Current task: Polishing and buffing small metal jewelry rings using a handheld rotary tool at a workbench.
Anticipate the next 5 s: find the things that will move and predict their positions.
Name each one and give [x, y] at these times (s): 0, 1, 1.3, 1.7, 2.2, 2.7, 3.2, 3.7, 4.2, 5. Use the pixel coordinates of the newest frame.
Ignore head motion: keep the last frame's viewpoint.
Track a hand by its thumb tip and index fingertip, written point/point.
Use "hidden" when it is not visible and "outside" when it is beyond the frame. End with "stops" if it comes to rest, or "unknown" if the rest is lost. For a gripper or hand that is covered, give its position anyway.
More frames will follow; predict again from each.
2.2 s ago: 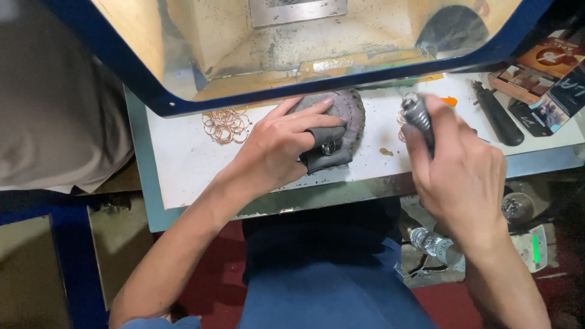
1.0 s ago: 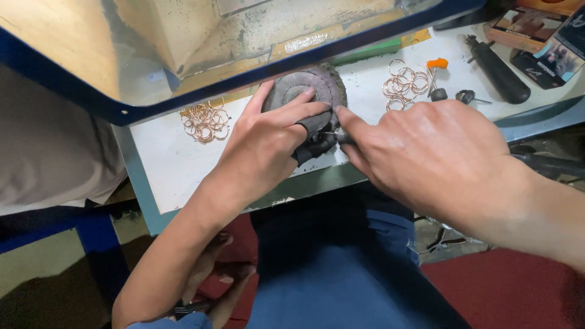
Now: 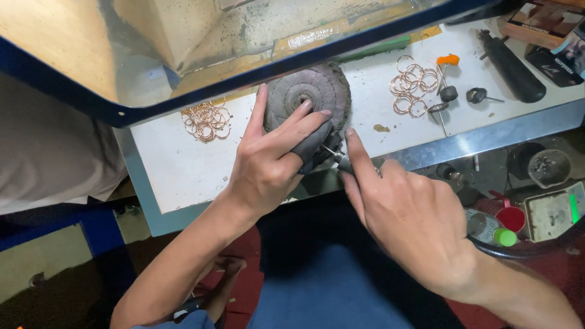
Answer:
grey handheld rotary tool: [348, 164] [352, 169] [352, 170] [355, 170] [353, 169] [379, 150] [369, 162] [336, 167] [341, 165] [324, 117]
small shiny metal ring: hidden hidden hidden hidden hidden [300, 130] [303, 145] [306, 160] [301, 153] [299, 124]
left hand: [311, 138]/[298, 162] [294, 150]/[286, 177] [295, 148]/[287, 176] [302, 145]/[294, 173] [300, 147]/[288, 177] [294, 131]/[301, 129] [283, 148]/[272, 180] [288, 146]/[273, 176] [285, 153]/[277, 171] [308, 161]/[284, 152]
right hand: [346, 178]/[350, 132] [348, 184]/[352, 137] [351, 185]/[353, 138] [351, 187]/[353, 140] [352, 187]/[353, 139] [376, 165]/[376, 115] [366, 180]/[361, 130] [336, 185]/[330, 137] [340, 183]/[339, 135] [306, 124]/[324, 103]

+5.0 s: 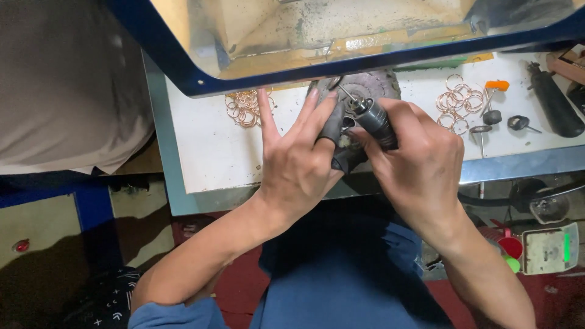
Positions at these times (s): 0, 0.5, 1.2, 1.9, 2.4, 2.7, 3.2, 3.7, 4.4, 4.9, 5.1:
grey handheld rotary tool: [376, 121] [362, 111] [402, 156] [377, 142] [377, 141] [371, 147] [375, 148] [374, 143] [371, 138] stops
left hand: [344, 162]/[326, 149] [321, 142]/[327, 126] [333, 128]/[329, 130] [345, 129]/[344, 131] [351, 131]/[346, 129] [350, 124]/[349, 128] [355, 135]/[354, 126] [350, 136]/[356, 121] [348, 134]/[359, 114] stops
right hand: [355, 125]/[379, 106] [352, 122]/[360, 94] [395, 168]/[410, 139] [376, 158]/[383, 118] [379, 156]/[385, 116] [371, 166]/[380, 124] [375, 165]/[382, 123] [373, 158]/[378, 118] [369, 152]/[374, 113] [370, 149]/[372, 109] [370, 150]/[372, 108]

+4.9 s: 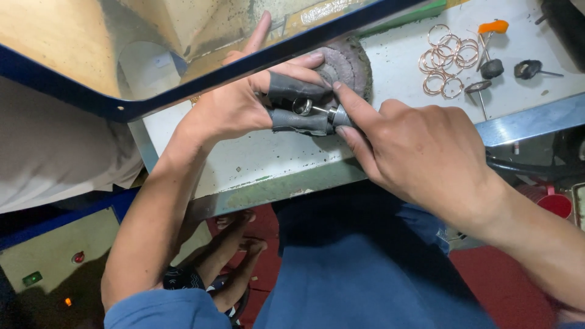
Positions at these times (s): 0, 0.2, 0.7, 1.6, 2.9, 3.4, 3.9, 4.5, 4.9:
grey handheld rotary tool: [345, 117] [345, 118] [385, 119] [332, 126] [336, 114] [431, 51] [397, 121] [352, 138] [355, 134]
small shiny metal ring: [303, 107] [303, 108] [309, 110] hidden hidden hidden [315, 127] [310, 133] [311, 131]
left hand: [315, 123]/[325, 98] [315, 124]/[327, 98] [327, 117]/[317, 96] [291, 137]/[304, 136] [308, 120]/[316, 113] [272, 125]/[274, 163] [288, 130]/[272, 159] [313, 117]/[318, 129] [287, 116]/[299, 139]
right hand: [345, 133]/[343, 86] [345, 135]/[342, 86] [359, 128]/[379, 105] [318, 126]/[330, 112] [322, 123]/[331, 106] [419, 65]/[443, 22] [385, 131]/[391, 87] [348, 151]/[362, 122] [358, 150]/[371, 123]

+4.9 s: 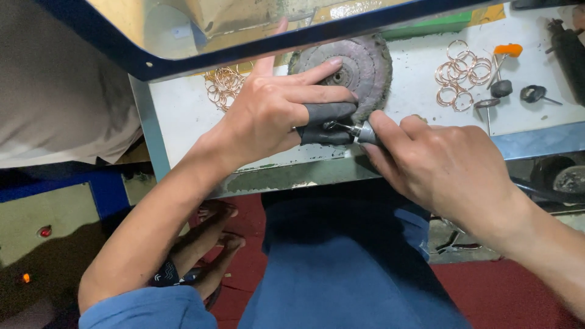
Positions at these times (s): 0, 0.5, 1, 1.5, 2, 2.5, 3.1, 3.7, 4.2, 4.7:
grey handheld rotary tool: [369, 134] [368, 136] [393, 150] [368, 147] [369, 149] [366, 153] [365, 144] [364, 136] [371, 140] [367, 134]
left hand: [305, 108]/[316, 130] [305, 108]/[300, 140] [302, 111]/[291, 148] [299, 111]/[288, 147] [306, 106]/[291, 149] [306, 110]/[292, 151] [314, 111]/[308, 137] [318, 115]/[317, 128] [299, 120]/[286, 139] [300, 118]/[293, 136]
right hand: [370, 150]/[386, 125] [367, 150]/[387, 127] [385, 161]/[402, 132] [361, 158]/[381, 131] [363, 160]/[381, 127] [359, 162]/[381, 130] [360, 154]/[378, 127] [361, 146]/[376, 120] [366, 152]/[386, 124] [363, 147]/[383, 123]

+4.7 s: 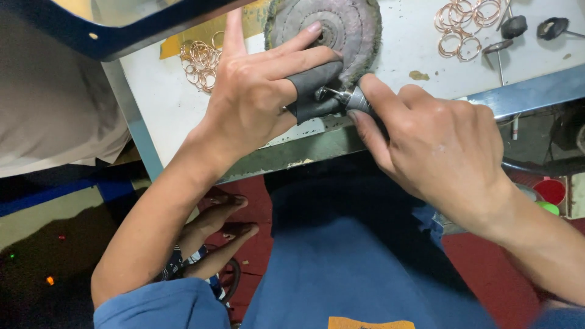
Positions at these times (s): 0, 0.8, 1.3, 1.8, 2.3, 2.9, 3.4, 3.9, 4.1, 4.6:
grey handheld rotary tool: [360, 101] [365, 105] [388, 113] [354, 111] [365, 125] [353, 123] [354, 125] [352, 122] [352, 121] [382, 127]
small shiny metal ring: [321, 93] [321, 93] [320, 90] [316, 98] [321, 106] stops
left hand: [286, 92]/[279, 112] [297, 88]/[277, 115] [303, 89]/[295, 104] [327, 91]/[326, 87] [271, 83]/[322, 75] [289, 81]/[327, 75] [269, 94]/[324, 73] [271, 91]/[323, 73] [270, 89]/[323, 72] [268, 87]/[317, 77]
right hand: [357, 116]/[377, 87] [360, 122]/[381, 88] [381, 127]/[402, 91] [350, 124]/[371, 93] [362, 135]/[378, 98] [349, 135]/[363, 97] [352, 136]/[364, 101] [350, 137]/[361, 98] [352, 137]/[361, 99] [378, 137]/[388, 102]

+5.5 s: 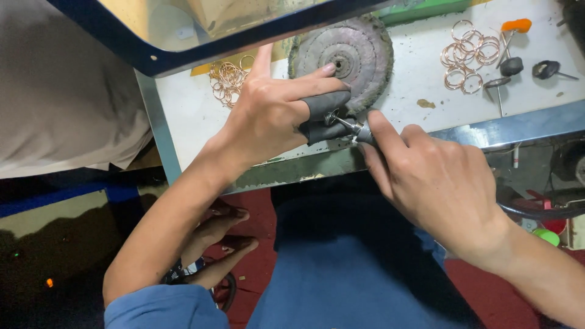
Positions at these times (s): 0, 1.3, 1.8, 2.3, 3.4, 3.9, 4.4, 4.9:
grey handheld rotary tool: [367, 135] [440, 85] [385, 90] [381, 92] [413, 127] [371, 139] [381, 133] [375, 135]
small shiny metal ring: [331, 118] [352, 99] [352, 98] [353, 98] [344, 110] hidden hidden hidden
left hand: [304, 108]/[298, 131] [313, 95]/[298, 112] [331, 83]/[346, 80] [339, 101]/[328, 106] [308, 110]/[296, 133] [307, 104]/[345, 94] [304, 100]/[349, 95] [301, 100]/[353, 87]
right hand: [365, 147]/[380, 117] [425, 95]/[443, 62] [368, 99]/[377, 68] [357, 97]/[382, 77] [404, 134]/[410, 96] [371, 150]/[383, 111] [378, 150]/[390, 114] [374, 147]/[384, 113]

